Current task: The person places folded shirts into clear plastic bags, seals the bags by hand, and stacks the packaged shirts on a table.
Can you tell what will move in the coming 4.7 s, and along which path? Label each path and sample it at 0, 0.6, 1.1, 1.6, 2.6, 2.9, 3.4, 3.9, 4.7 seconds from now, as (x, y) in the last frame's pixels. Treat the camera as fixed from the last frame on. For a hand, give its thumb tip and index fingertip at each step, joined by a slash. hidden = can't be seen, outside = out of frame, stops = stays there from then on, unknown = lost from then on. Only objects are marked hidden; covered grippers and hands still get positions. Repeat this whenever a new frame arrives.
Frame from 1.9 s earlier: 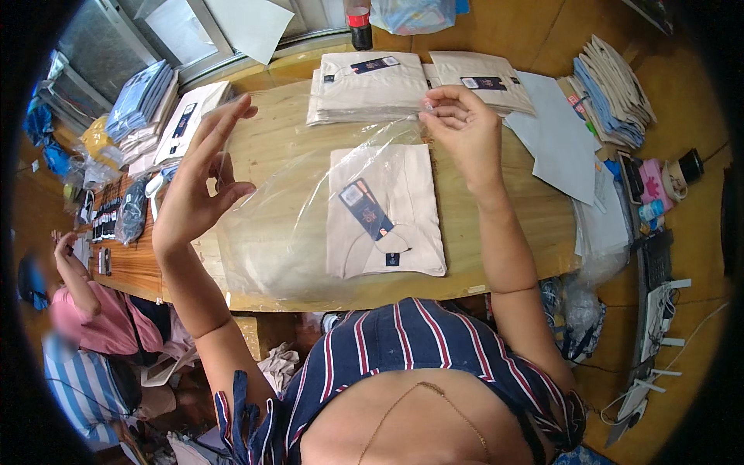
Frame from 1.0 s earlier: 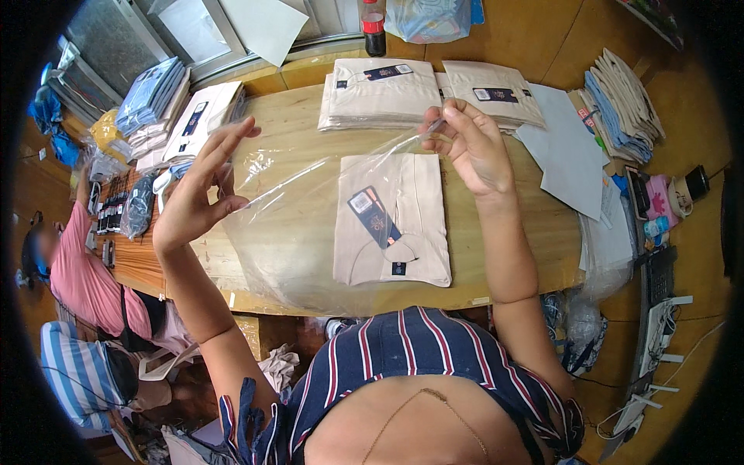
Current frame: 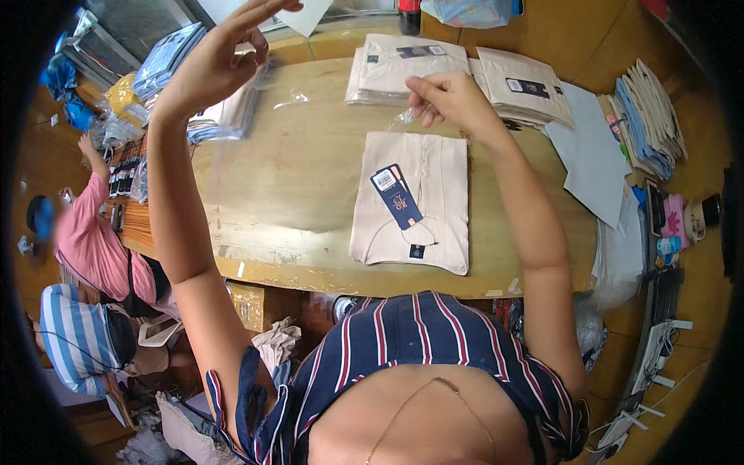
clear plastic bag: (302, 145) (380, 53) (417, 90) (413, 123) (377, 195) (403, 244) (448, 195) (471, 214) (469, 213)
folded cream shirt: (412, 200) (412, 200) (412, 200) (412, 200) (403, 185) (428, 241) (473, 215) (503, 220) (494, 209)
left hand: (251, 58)/outside outside (363, 130)/(364, 128) (361, 179)/(359, 176) (362, 282)/(364, 279) (427, 214)/(440, 199) (449, 113)/(449, 94) (409, 250)/(413, 246) (416, 221)/(407, 226)
right hand: (406, 95)/(411, 102) (576, 25)/(584, 18) (464, 138)/(466, 131) (470, 175)/(472, 171) (465, 204)/(464, 195) (517, 264)/(520, 250) (509, 204)/(520, 191) (496, 282)/(496, 277) (511, 250)/(513, 253)

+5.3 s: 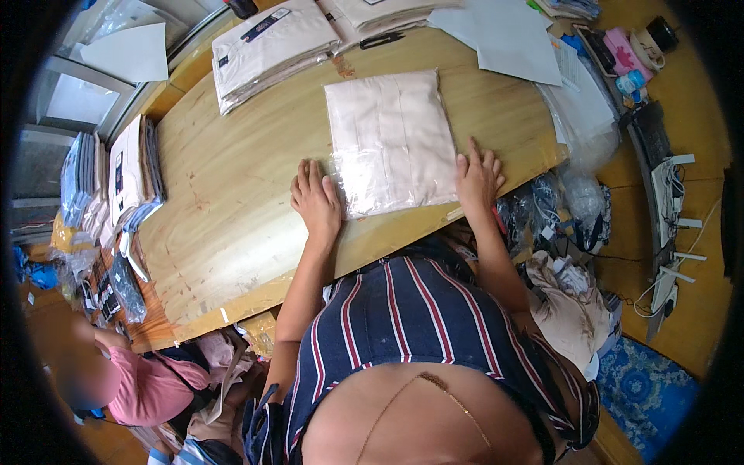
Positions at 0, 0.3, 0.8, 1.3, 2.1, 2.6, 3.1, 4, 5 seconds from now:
clear plastic bag: (391, 145) (390, 134) (389, 135) (412, 164) (391, 165) (398, 163) (397, 160) hidden (336, 212)
folded cream shirt: (391, 143) (390, 134) (390, 134) (415, 161) (396, 164) (401, 162) (399, 157) hidden (339, 205)
left hand: (334, 180)/(320, 159) (387, 173)/(371, 141) (347, 211)/(335, 185) (306, 148)/(298, 141) (392, 144)/(372, 122) unknown
right hand: (462, 160)/(473, 140) (407, 172)/(414, 144) (446, 195)/(448, 165) (498, 95)/(507, 79) (390, 124)/(391, 100) (389, 124)/(391, 100) (385, 121)/(387, 97) unknown

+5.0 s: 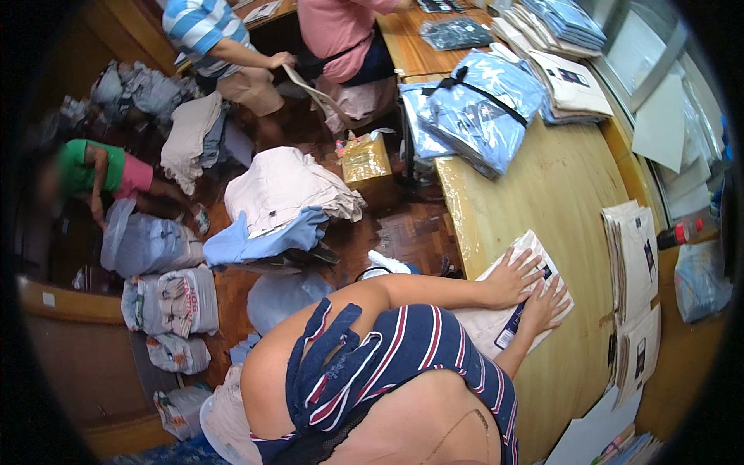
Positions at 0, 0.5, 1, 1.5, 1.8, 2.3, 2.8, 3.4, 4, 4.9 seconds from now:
clear plastic bag: (514, 299) (494, 280) (491, 275) (486, 278) (482, 274) (482, 274) (485, 275) (488, 277) (511, 282) (564, 309)
folded cream shirt: (514, 299) (494, 280) (491, 275) (486, 278) (482, 274) (482, 274) (485, 275) (488, 277) (511, 282) (564, 309)
left hand: (528, 295)/(542, 270) (510, 272)/(517, 244) (508, 268)/(512, 237) stops

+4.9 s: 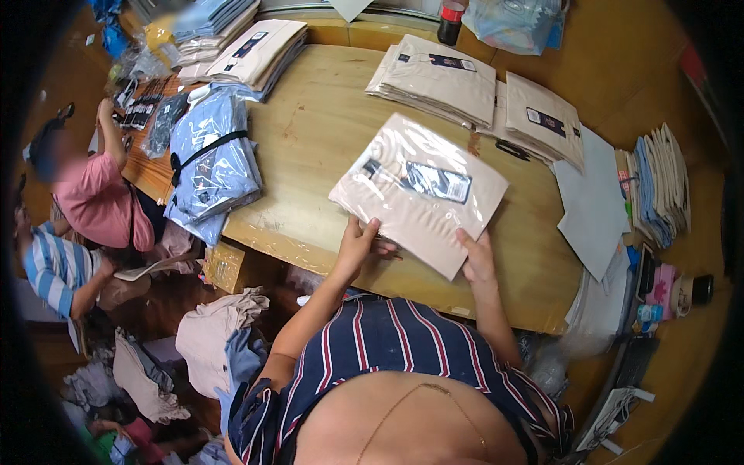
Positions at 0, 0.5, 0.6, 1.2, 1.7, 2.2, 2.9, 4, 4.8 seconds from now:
clear plastic bag: (418, 194) (443, 72) (439, 71) (431, 75) stops
folded cream shirt: (418, 194) (443, 72) (439, 71) (431, 75) stops
tied bundle of bagged blue shirts: (215, 151) (215, 151) (215, 151) (221, 154) (391, 172) (403, 201) (517, 220) stops
bagged light blue shirt: hidden hidden hidden hidden (238, 161) (281, 181) (334, 186) (316, 203) (331, 205)
stack of bagged light blue shirts: hidden hidden hidden hidden (194, 174) (222, 180) (276, 189) (257, 197) (257, 197)
black fabric strap: hidden hidden hidden hidden (249, 149) (300, 172) (355, 176) (355, 199) (254, 195)
left hand: (375, 221)/(367, 210) (306, 261)/(288, 238) (263, 261)/(246, 244) (191, 159)/(192, 153) (219, 179)/(198, 153) (247, 179)/(252, 151) (329, 244)/(348, 244) (328, 190)/(331, 188) (280, 220)/(272, 205)
right hand: (458, 230)/(462, 210) (461, 114)/(473, 87) (462, 112)/(472, 87) (256, 148)/(271, 138) (409, 159)/(410, 138) (394, 237)/(383, 213) (458, 239)/(465, 225) (437, 220)/(443, 207) (379, 211)/(387, 205)

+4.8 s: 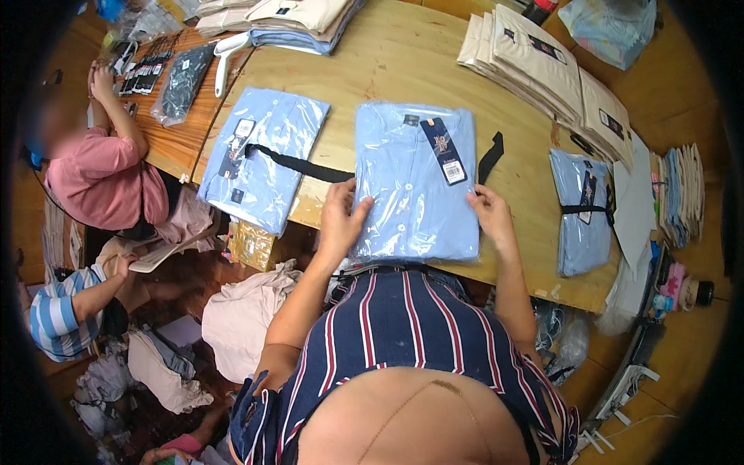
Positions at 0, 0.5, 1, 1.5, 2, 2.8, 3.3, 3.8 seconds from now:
bagged light blue shirt: (416, 180) (497, 204) (540, 215) (443, 170) (416, 184) (377, 58) (367, 68) (409, 147)
left hand: (369, 200)/(355, 181) (453, 269)/(471, 232) (378, 220)/(383, 209) (342, 171)/(344, 164) (388, 182)/(364, 163) outside outside (328, 129)/(319, 93)
right hand: (474, 191)/(476, 184) (511, 228)/(517, 203) (578, 241)/(593, 225) (499, 194)/(510, 172) (473, 185)/(477, 166) outside outside (503, 137)/(508, 117)

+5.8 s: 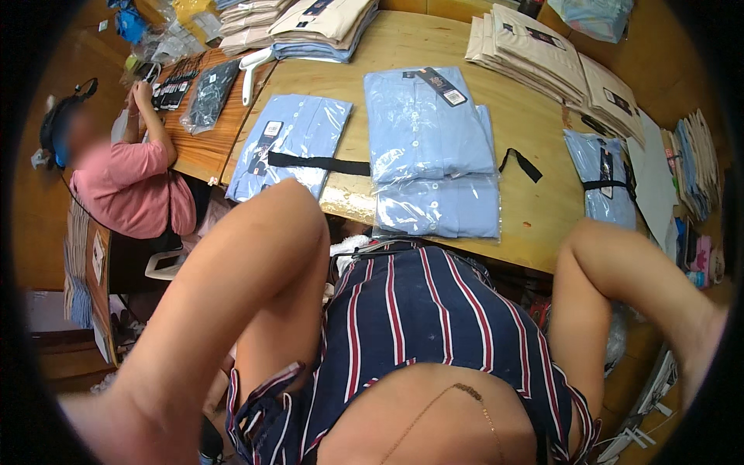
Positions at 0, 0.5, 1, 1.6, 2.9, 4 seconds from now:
bagged light blue shirt: (427, 123) (427, 123) (427, 123) (414, 117) hidden (442, 161)

